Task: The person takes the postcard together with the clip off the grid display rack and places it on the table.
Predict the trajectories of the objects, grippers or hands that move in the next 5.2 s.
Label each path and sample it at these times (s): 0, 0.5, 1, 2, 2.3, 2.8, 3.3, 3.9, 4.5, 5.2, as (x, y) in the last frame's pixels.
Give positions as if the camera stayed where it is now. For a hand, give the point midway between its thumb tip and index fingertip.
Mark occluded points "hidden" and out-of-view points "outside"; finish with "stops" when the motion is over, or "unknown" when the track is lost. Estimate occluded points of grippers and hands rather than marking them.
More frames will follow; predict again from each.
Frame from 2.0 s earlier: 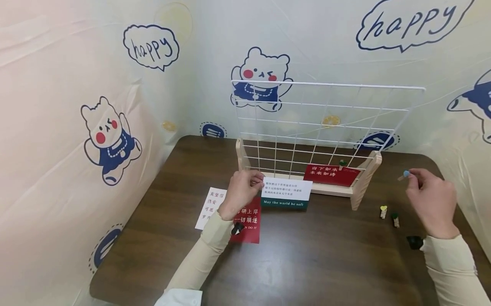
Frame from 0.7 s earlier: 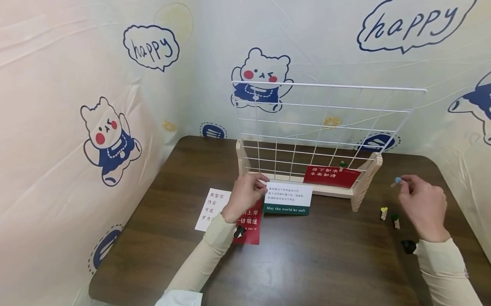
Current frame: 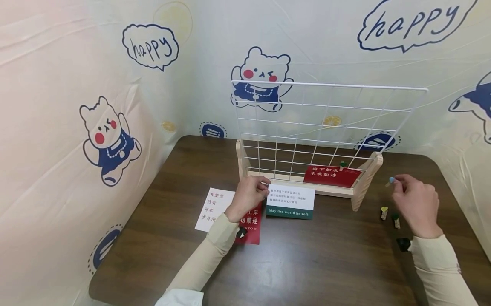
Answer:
wooden clip with blue decoration: (390, 181) (385, 182) (383, 184) (378, 187) (378, 187) (374, 195) (373, 196) (372, 197) (372, 199) (374, 201)
right hand: (392, 180) (387, 181) (383, 182) (378, 186) (378, 187) (372, 194) (369, 196) (368, 197) (369, 196) (377, 185)

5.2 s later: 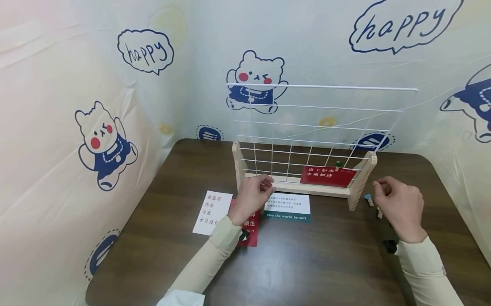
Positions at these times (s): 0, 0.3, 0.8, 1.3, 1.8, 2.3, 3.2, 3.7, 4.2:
left hand: (268, 185) (271, 179) (279, 175) (288, 174) (294, 173) (298, 171) stops
right hand: (372, 184) (370, 182) (356, 180) (345, 170) (336, 167) (332, 164) stops

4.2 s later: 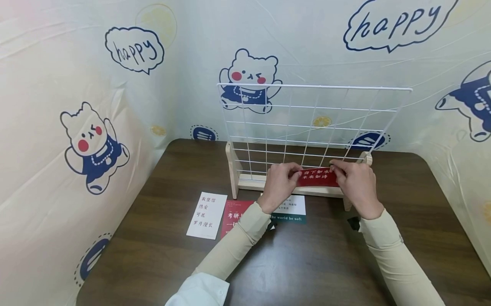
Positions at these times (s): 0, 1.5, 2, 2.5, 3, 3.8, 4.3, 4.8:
red postcard with two text lines: (318, 177) (313, 180) (313, 183) (312, 187) (307, 190) (302, 193) (298, 198) (295, 201)
wooden clip with green decoration: (332, 167) (331, 167) (342, 170) (358, 172) (375, 178) (380, 181) (379, 185) (379, 185)
left hand: (296, 171) (287, 170) (285, 172) (284, 174) (278, 176) (274, 180) (270, 183) (267, 187)
right hand: (325, 164) (326, 165) (336, 168) (353, 169) (371, 173) (376, 177) (375, 181) (376, 182)

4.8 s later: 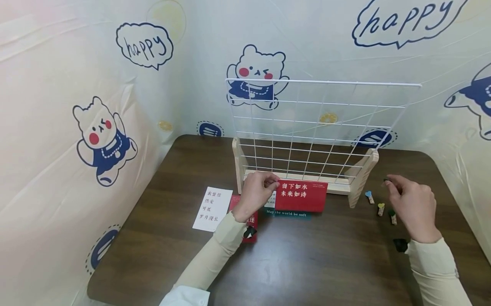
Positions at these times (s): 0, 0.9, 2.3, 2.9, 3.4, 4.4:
red postcard with two text lines: (301, 196) (297, 202) (296, 211) (295, 215) (293, 222) (292, 233)
wooden clip with green decoration: (386, 183) (388, 186) (382, 194) (380, 194) (379, 196) (377, 196)
left hand: (273, 182) (268, 187) (267, 196) (267, 200) (265, 206) (263, 216)
right hand: (382, 180) (384, 184) (377, 191) (377, 191) stops

